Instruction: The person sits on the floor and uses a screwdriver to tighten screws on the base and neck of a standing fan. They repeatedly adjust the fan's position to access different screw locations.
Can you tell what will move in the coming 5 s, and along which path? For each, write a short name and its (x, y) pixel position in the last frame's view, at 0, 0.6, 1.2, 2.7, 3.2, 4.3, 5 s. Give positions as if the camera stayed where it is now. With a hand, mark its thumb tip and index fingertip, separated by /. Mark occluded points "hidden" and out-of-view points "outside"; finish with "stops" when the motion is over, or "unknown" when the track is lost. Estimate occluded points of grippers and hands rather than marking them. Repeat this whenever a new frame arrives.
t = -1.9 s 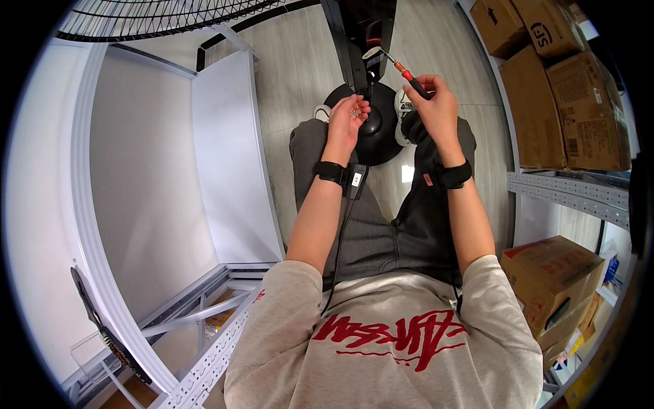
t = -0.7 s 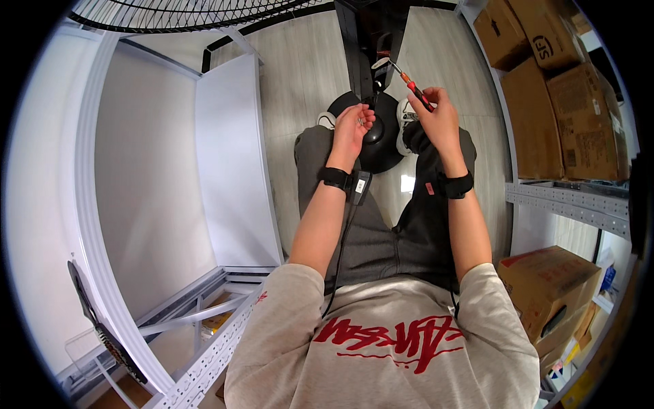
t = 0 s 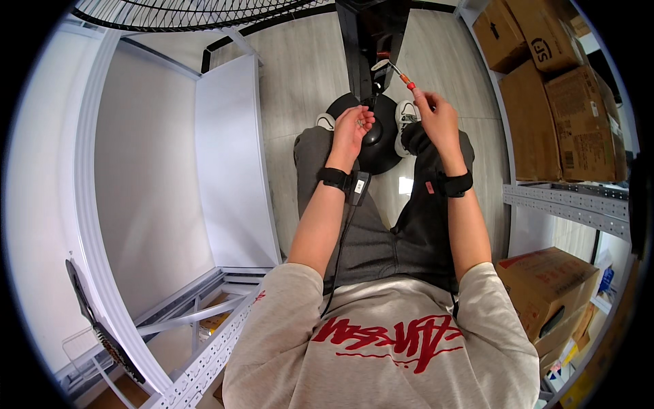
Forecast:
red and black screwdriver: (411, 86) (410, 85) (410, 87) (410, 86) (410, 85) (398, 127) (387, 136)
right hand: (417, 92)/(421, 99) (417, 92)/(419, 101) (416, 92)/(417, 107) (416, 92)/(418, 104) (417, 91)/(416, 103) (403, 135)/(405, 137) (394, 145)/(397, 145)

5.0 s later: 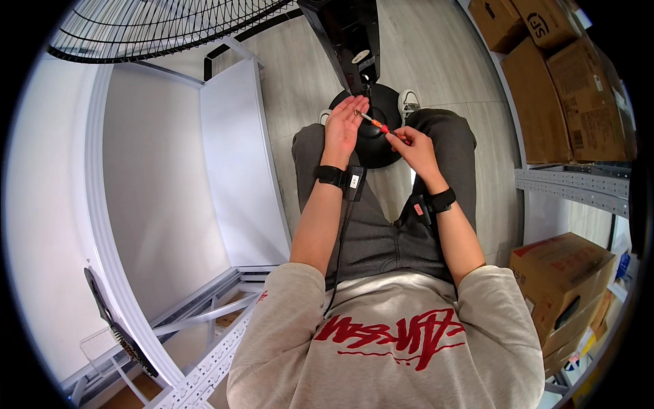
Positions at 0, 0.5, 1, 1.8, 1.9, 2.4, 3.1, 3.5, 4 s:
red and black screwdriver: (383, 128) (384, 128) (383, 129) (384, 130) (384, 130) (386, 128) (399, 90) (380, 73) (372, 68)
left hand: (349, 104)/(352, 97) (346, 100)/(356, 99) (352, 102)/(360, 100) (354, 103)/(362, 104) (355, 102)/(362, 104) (360, 102)/(366, 102) (345, 103)/(352, 101) (343, 94)/(340, 82) (348, 90)/(345, 74)
right hand: (390, 136)/(394, 137) (389, 136)/(394, 138) (389, 137)/(394, 137) (389, 137)/(394, 138) (389, 137)/(395, 138) (390, 137)/(395, 134) (406, 104)/(416, 101) (388, 88)/(400, 84) (380, 79)/(393, 76)

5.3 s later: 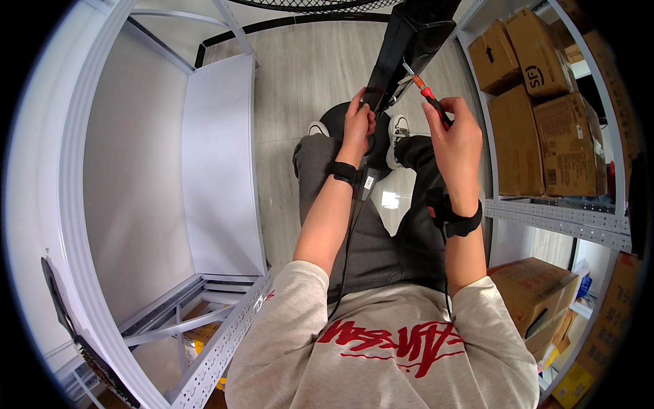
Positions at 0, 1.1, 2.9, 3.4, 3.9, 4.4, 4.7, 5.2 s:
red and black screwdriver: (426, 92) (426, 90) (424, 89) (433, 111) (392, 149) (389, 154) (393, 153) (396, 151)
left hand: (368, 106)/(365, 89) (369, 107)/(364, 90) (369, 107)/(365, 89) (357, 115)/(356, 104) (363, 123)/(362, 113) (364, 124)/(360, 111) (366, 126)/(363, 112) (372, 124)/(372, 109)
right hand: (433, 99)/(442, 109) (433, 101)/(440, 102) (430, 95)/(431, 99) (436, 120)/(440, 116) (396, 154)/(394, 154) (394, 158)/(393, 157) (396, 156)/(395, 155) (398, 160)/(402, 152)

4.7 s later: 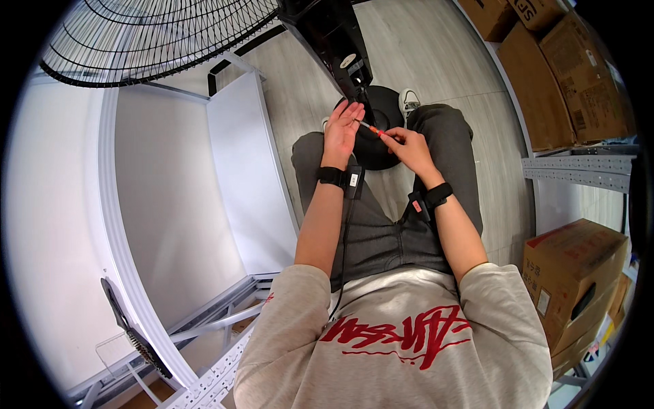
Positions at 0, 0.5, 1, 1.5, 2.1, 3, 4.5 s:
red and black screwdriver: (381, 134) (384, 131) (410, 98) (398, 59) (382, 43) stops
left hand: (351, 114)/(347, 101) (353, 111)/(352, 96) (354, 114)/(352, 102) (346, 108)/(349, 101) (347, 107)/(349, 101) (342, 103)/(351, 102) (340, 102)/(351, 102)
right hand: (384, 137)/(386, 135) (387, 140)/(392, 131) (410, 109)/(416, 99) (404, 71)/(412, 62) (390, 52)/(400, 46) (389, 49)/(410, 59) (392, 50)/(410, 57)

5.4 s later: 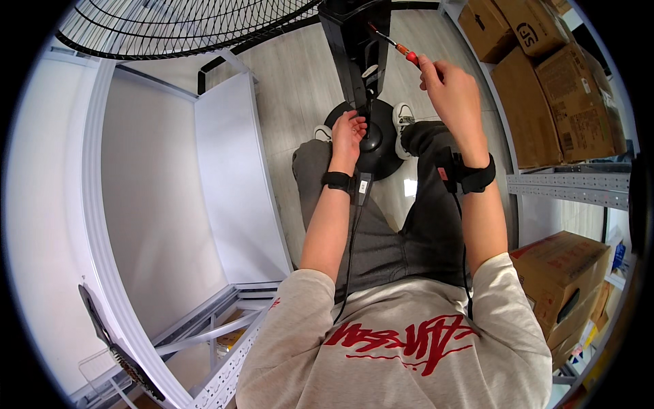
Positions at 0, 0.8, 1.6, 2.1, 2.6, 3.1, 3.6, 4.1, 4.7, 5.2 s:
red and black screwdriver: (411, 56) (413, 57) (411, 54) (426, 80) (389, 139) (391, 140) (392, 138) (394, 135) (446, 47) (430, 23)
left hand: (346, 112)/(355, 112) (346, 112)/(355, 111) (349, 112)/(355, 111) (351, 120)/(352, 110) (357, 114)/(364, 117) (361, 114)/(366, 119) (360, 111)/(369, 117) (350, 102)/(369, 114) (355, 114)/(343, 108) (359, 115)/(356, 110)
right hand: (418, 65)/(432, 74) (418, 63)/(431, 72) (418, 61)/(426, 69) (430, 91)/(435, 92) (395, 145)/(398, 146) (395, 148)/(401, 145) (396, 148)/(402, 141) (402, 146)/(407, 137) (457, 67)/(467, 57) (442, 41)/(450, 29)

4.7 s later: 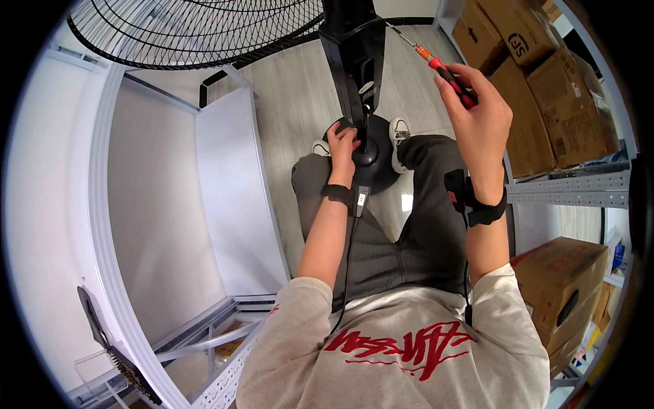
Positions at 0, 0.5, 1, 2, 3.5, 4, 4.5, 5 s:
red and black screwdriver: (434, 63) (419, 41) (404, 32) stops
right hand: (445, 81)/(454, 71) (430, 58)/(438, 46) (415, 41)/(426, 38) (416, 41)/(439, 46) (416, 41)/(437, 48) (418, 38)/(438, 46) (419, 42)/(439, 44) (421, 46)/(433, 37)

